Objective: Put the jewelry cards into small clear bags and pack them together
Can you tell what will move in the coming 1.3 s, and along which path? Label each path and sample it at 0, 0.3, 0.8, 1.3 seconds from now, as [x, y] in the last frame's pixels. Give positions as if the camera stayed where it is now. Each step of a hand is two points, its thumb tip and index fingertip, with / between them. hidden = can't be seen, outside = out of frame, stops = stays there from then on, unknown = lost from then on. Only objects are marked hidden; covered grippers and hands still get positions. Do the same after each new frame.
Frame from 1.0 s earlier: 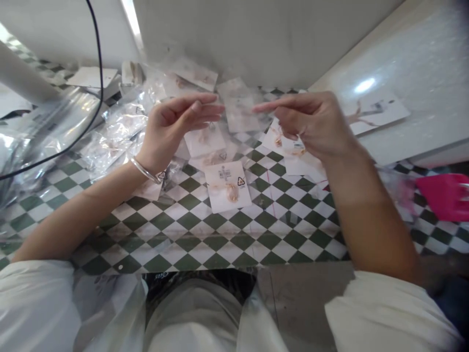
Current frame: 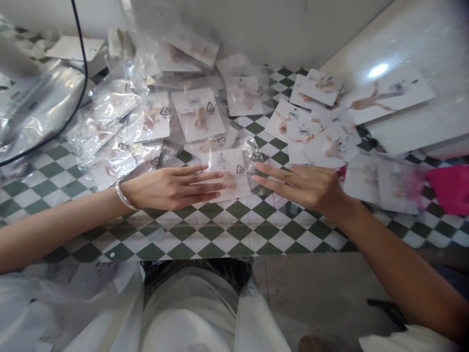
left hand: [199, 197]/[224, 197] [200, 197]/[224, 201] [199, 197]/[221, 199] [187, 184]/[214, 192]
right hand: [278, 178]/[252, 178] [276, 177]/[250, 176] [271, 178]/[246, 178] [281, 164]/[258, 156]

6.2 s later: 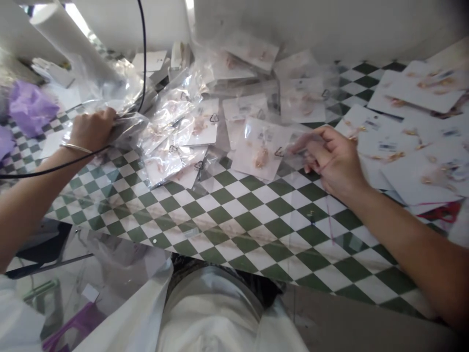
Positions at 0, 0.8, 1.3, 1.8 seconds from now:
left hand: [119, 115]/[108, 116] [115, 135]/[113, 116] unknown
right hand: [298, 139]/[302, 142] [307, 142]/[299, 121] [311, 133]/[298, 120] [257, 165]/[251, 159]

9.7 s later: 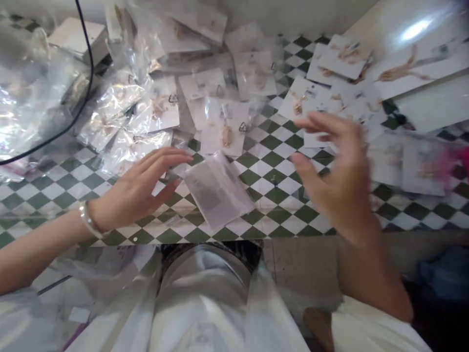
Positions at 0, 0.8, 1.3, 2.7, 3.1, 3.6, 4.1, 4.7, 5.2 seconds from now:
bagged jewelry card with rose-gold piece: [224, 127] [232, 120] [174, 96] stops
stack of small clear bags: [218, 191] [218, 191] [214, 190] [204, 183] [174, 194] stops
small clear bag with recycling mark: hidden hidden hidden [312, 259] [317, 206] [260, 201] [251, 232] [359, 299] [264, 183]
left hand: [180, 178]/[194, 160] [222, 98]/[208, 94] [194, 130]/[195, 86] [198, 172]/[209, 161] [194, 219]/[218, 146] [268, 178]/[263, 156] [271, 189]/[251, 183] [257, 148]/[260, 143] [241, 140]/[267, 113]
right hand: [280, 145]/[287, 111] [259, 76]/[261, 100] [228, 194]/[240, 189] [417, 314]/[372, 313] [378, 179]/[377, 175] [334, 134]/[317, 151] [325, 238]/[283, 227] unknown

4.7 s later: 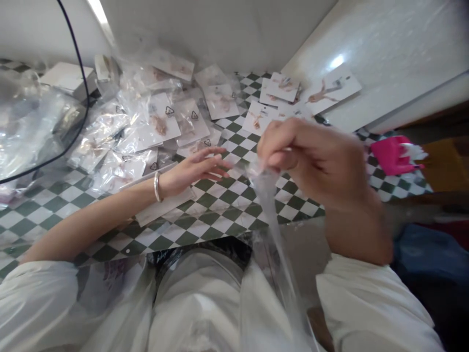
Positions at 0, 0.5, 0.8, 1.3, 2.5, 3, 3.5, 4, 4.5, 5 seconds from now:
small clear bag with recycling mark: [275, 230] [233, 181] [233, 182] [229, 185] [224, 172] [221, 171] [218, 174] [220, 191] [214, 189] [215, 180]
white jewelry card with gold piece: [283, 87] [283, 87] [283, 87] [283, 87] [284, 86] [277, 89] [250, 73] [231, 142] [237, 147] [219, 159]
left hand: [225, 155]/[229, 152] [211, 150]/[228, 130] [219, 160]/[229, 153] [211, 146]/[224, 134] [194, 157]/[221, 133] [195, 157]/[221, 130] [200, 161]/[219, 142] [204, 174]/[226, 149] [209, 183]/[233, 148] [208, 175]/[231, 136]
right hand: [261, 154]/[261, 167] [219, 157]/[224, 162] [212, 164]/[216, 167] [203, 169]/[203, 166] [278, 81]/[296, 74] [282, 69]/[292, 72] [269, 39]/[274, 24] [238, 123]/[240, 127] [255, 126]/[246, 133] [220, 150]/[218, 153]

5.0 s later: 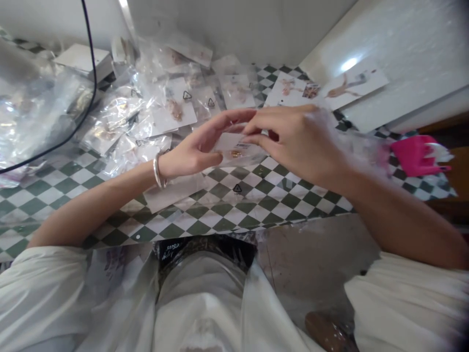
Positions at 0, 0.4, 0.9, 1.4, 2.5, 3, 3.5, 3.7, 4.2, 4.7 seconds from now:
small clear bag with recycling mark: [236, 168] [232, 177] [225, 158] [227, 167] [230, 173] [245, 167] [264, 137] [264, 123] [247, 123] [253, 129]
white jewelry card with gold piece: [239, 148] [232, 171] [226, 161] [229, 171] [231, 180] [243, 186] [247, 170] [243, 171] [236, 167] [248, 161]
left hand: [232, 160]/[260, 119] [225, 131]/[244, 102] [222, 118]/[223, 97] [222, 118]/[239, 116] [229, 138]/[239, 147] [242, 121]/[255, 133] [266, 39]/[300, 61] [266, 17]/[308, 36] outside/[292, 31] [158, 2]/[221, 55]
right hand: [243, 137]/[239, 141] [232, 149]/[229, 155] [231, 127]/[224, 122] [224, 142]/[222, 131] [243, 124]/[246, 137] unknown

